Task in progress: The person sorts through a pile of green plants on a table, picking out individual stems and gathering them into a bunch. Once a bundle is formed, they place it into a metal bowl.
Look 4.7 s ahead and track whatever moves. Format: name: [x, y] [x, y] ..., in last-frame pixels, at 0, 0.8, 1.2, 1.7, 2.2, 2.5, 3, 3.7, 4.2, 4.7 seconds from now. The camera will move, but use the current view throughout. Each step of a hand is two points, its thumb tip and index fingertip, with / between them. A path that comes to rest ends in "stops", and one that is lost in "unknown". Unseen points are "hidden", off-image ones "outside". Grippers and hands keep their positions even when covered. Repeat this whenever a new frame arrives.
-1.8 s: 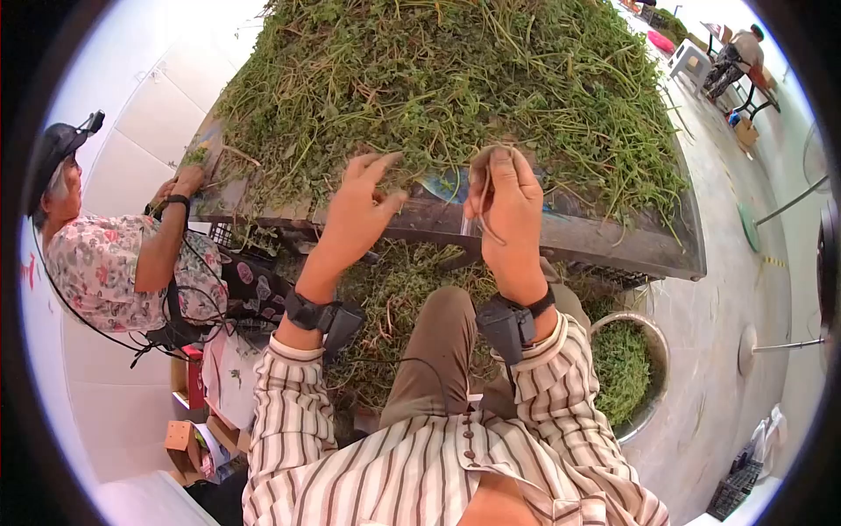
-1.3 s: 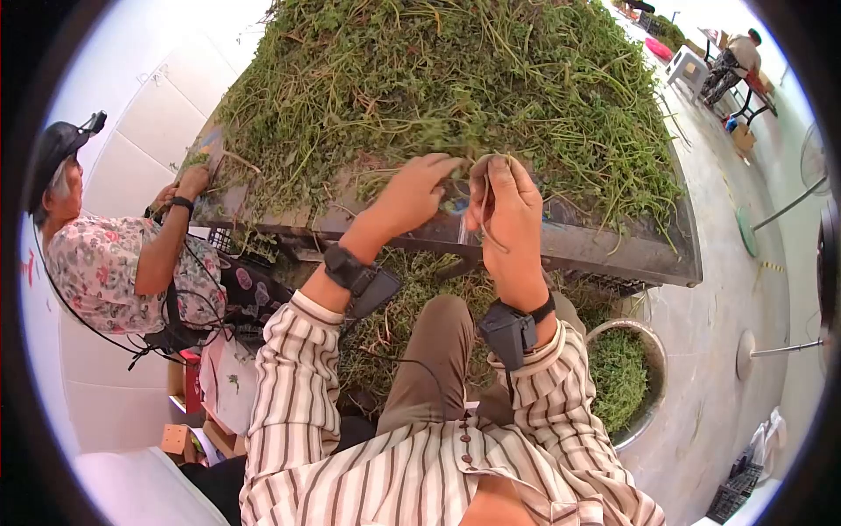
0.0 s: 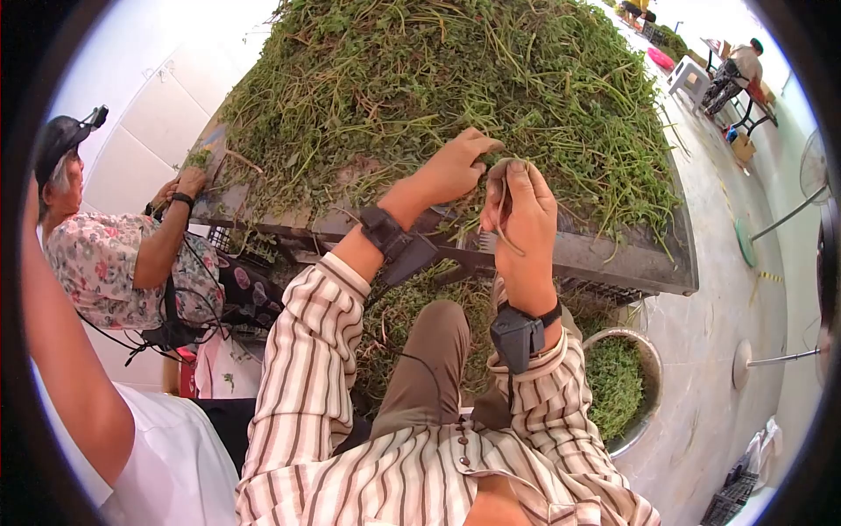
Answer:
bunch of green plant stems: hidden [417, 106] [457, 164] [472, 161] [509, 163] [510, 171] [512, 166] [548, 171] stops
left hand: [491, 166]/[500, 146] [407, 110]/[407, 103] [455, 178]/[461, 166] [424, 170]/[426, 158] [435, 186]/[435, 171] [447, 197]/[446, 175] [449, 206]/[450, 202] [430, 165]/[442, 128] [408, 160]/[411, 140] [364, 125]/[369, 108]
right hand: [519, 162]/[496, 171] [520, 157]/[499, 159] [467, 175]/[463, 155] [530, 161]/[516, 152] [508, 162]/[488, 158] [484, 166]/[466, 164] [498, 166]/[480, 185] [535, 168]/[518, 182] stops

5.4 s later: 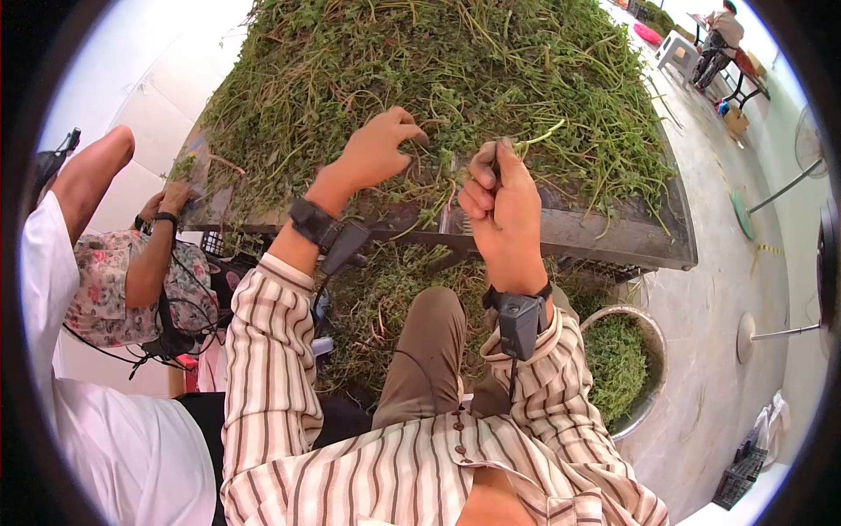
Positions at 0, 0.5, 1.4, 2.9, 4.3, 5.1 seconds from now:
bunch of green plant stems: [524, 143] [517, 143] [497, 146] [520, 157] [514, 153] [465, 158]
left hand: [406, 147]/[419, 139] [318, 43]/[334, 43] [428, 170]/[425, 187] [435, 200]/[430, 179] [306, 103]/[309, 104] [407, 192]/[412, 178]
right hand: [506, 143]/[491, 158] [498, 143]/[483, 160] [465, 147]/[452, 142] [516, 145]/[496, 151] [498, 146]/[485, 143] [444, 162]/[432, 172]

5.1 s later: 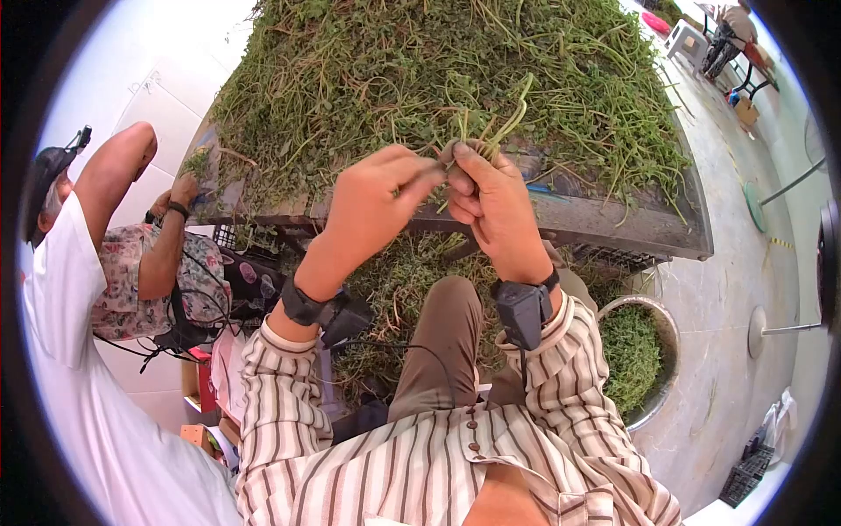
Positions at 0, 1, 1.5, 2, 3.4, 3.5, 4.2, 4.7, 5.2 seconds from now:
bunch of green plant stems: [486, 142] [538, 136] [541, 140] [496, 142] [668, 369] [659, 381] hidden hidden hidden
left hand: [428, 177]/[432, 162] [351, 124]/[353, 114] [406, 147]/[404, 138] [441, 157]/[441, 143] [410, 161]/[397, 137] [407, 161]/[396, 139] [407, 160]/[398, 142] [401, 160]/[395, 146] [398, 162]/[396, 147]
right hand: [464, 146]/[453, 156] [526, 128]/[506, 135] [526, 130]/[507, 135] [476, 142]/[464, 144] [667, 363]/[664, 359] [653, 370]/[648, 369] [650, 271]/[641, 277] [601, 150]/[602, 140] [575, 96]/[562, 96]

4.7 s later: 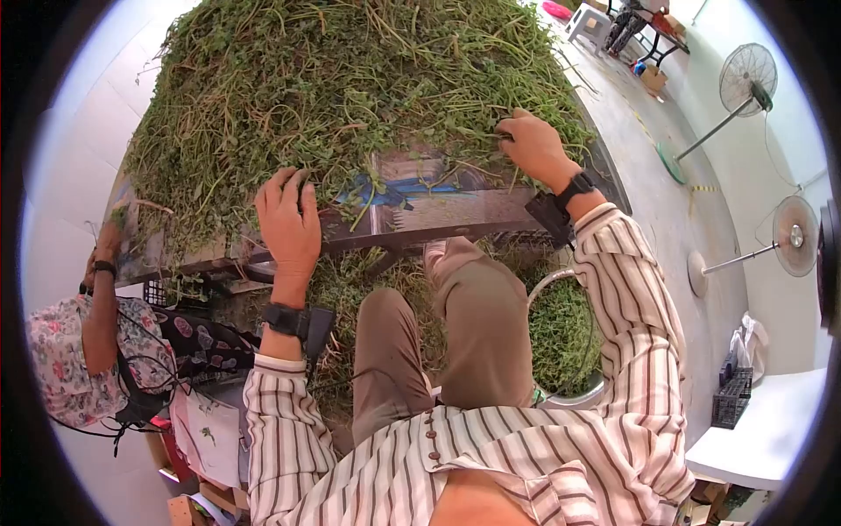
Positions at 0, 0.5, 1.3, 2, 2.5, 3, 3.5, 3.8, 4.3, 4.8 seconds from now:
small bunch of thin green stems: hidden [465, 63] [311, 185] [308, 196] [363, 173] [369, 172] [359, 171] [365, 173] [353, 182] [359, 187]
left hand: [308, 185]/[300, 172] [305, 187]/[302, 173] [302, 195]/[314, 193] [318, 226]/[316, 226] [306, 204]/[320, 207] [349, 228]/[354, 220] [313, 216]/[318, 216] [247, 201]/[258, 206] [342, 210]/[336, 196] [285, 191]/[283, 188]
right hand: [502, 140]/[501, 131] [467, 94]/[455, 95] [328, 208]/[329, 214] [330, 210]/[323, 203] [374, 163]/[368, 165] [379, 162]/[375, 164] [362, 177]/[355, 182] [370, 175]/[364, 178] [357, 186]/[351, 182] [362, 191]/[356, 191]

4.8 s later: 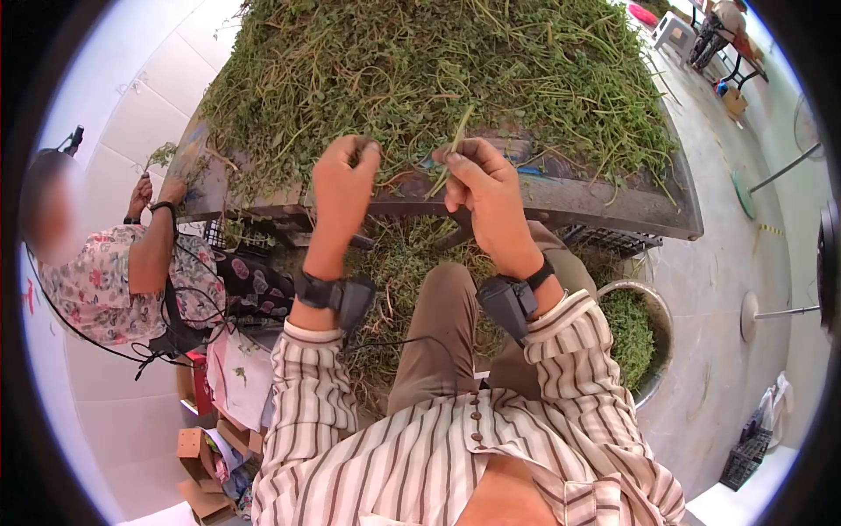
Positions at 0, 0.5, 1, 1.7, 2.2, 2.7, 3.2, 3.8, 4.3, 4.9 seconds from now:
small bunch of thin green stems: [451, 153] [450, 151] [456, 151] [475, 173] [474, 174] [471, 177] [490, 167] [501, 163] stops
left hand: [373, 147]/[370, 144] [396, 149]/[398, 136] [323, 103]/[322, 87] [312, 91]/[306, 79] [387, 99]/[386, 87] [396, 103]/[387, 101] [433, 129]/[432, 118] [416, 126]/[412, 118] [381, 108]/[387, 114] [396, 106]/[392, 98]
right hand: [453, 157]/[447, 156] [452, 157]/[446, 160] [462, 157]/[456, 159] [480, 142]/[461, 158] [476, 146]/[455, 162] [469, 150]/[452, 161] [471, 147]/[471, 124] [507, 134]/[500, 135] [506, 136]/[502, 126] [506, 135]/[488, 129]

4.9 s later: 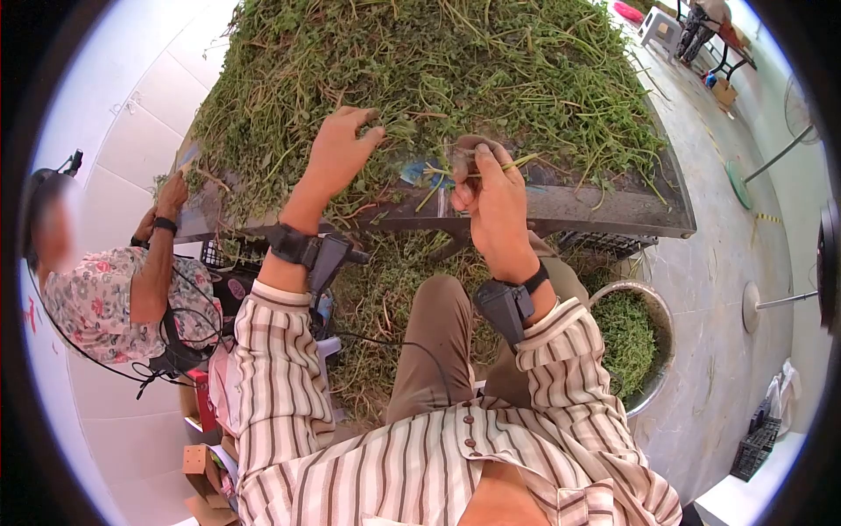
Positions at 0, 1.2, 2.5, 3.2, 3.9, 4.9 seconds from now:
left hand: [377, 124]/[373, 115] [402, 101]/[388, 59] [399, 152]/[397, 149] [415, 162]/[421, 155] [369, 154]/[358, 149] [418, 103]/[428, 72]
right hand: [485, 146]/[466, 142] [462, 151]/[448, 148] [455, 159]/[447, 167] [477, 147]/[464, 149] [468, 156]/[451, 150] [469, 157]/[452, 157]

